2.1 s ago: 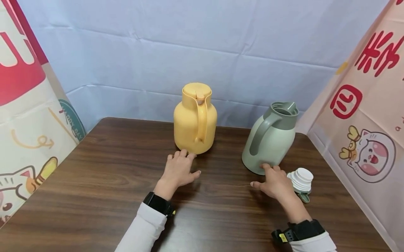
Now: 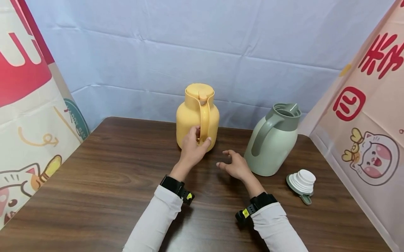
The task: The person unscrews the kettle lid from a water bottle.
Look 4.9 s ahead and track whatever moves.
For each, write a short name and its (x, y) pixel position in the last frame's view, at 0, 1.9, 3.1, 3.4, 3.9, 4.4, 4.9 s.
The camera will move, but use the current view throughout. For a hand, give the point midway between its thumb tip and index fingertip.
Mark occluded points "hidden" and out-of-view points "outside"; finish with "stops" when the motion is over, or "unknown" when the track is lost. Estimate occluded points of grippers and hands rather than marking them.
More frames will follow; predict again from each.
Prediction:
yellow thermos kettle: (198, 122) hidden (210, 149) (212, 153) (215, 160) stops
yellow and white kettle lid: (199, 91) hidden (213, 111) (216, 115) (222, 122) stops
right hand: (225, 157) (221, 160) (235, 172) (238, 177) (244, 182) (248, 180) (250, 168)

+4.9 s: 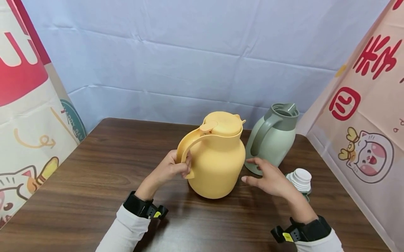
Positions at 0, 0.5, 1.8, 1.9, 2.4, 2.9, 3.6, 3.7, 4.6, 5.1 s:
right hand: (249, 168) (247, 146) (221, 125) (219, 124) (211, 120) (210, 122) (210, 121) (209, 121) (210, 123) (213, 127)

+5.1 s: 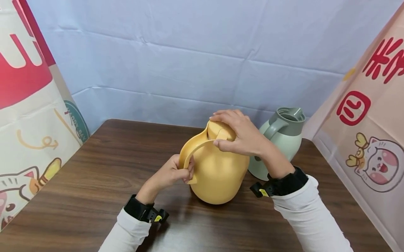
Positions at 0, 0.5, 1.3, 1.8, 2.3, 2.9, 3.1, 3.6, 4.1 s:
right hand: (217, 131) (234, 137) (252, 126) (243, 117) (221, 111) (211, 116) (210, 119) (210, 131) (216, 138)

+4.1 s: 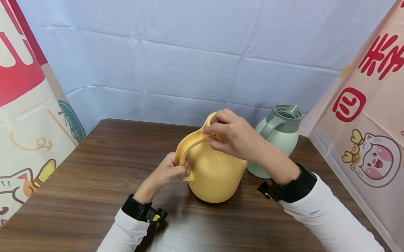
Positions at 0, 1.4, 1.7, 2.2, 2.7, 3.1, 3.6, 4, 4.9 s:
right hand: (212, 137) (253, 128) (249, 118) (237, 110) (225, 106) (216, 107) (206, 115) (203, 120) (218, 126)

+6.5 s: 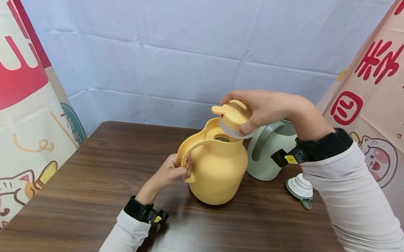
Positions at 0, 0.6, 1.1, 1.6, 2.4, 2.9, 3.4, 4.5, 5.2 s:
yellow and white kettle lid: (237, 118) (255, 122) (270, 134) (277, 151) (274, 168) (272, 180) (268, 185) stops
right hand: (236, 120) (255, 124) (269, 135) (274, 153) (272, 171) (267, 178) (264, 185) (272, 178) (281, 182)

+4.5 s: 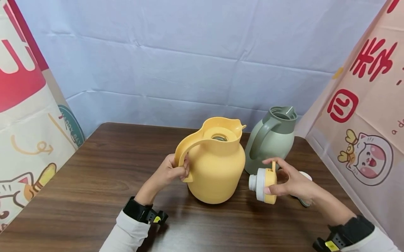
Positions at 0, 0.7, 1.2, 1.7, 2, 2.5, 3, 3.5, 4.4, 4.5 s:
yellow and white kettle lid: (264, 185) (266, 183) (262, 183) (261, 185) (260, 187) (260, 187) (259, 189) (256, 194) stops
right hand: (269, 176) (278, 180) (274, 180) (272, 182) (271, 187) (267, 185) (266, 187) (263, 193) stops

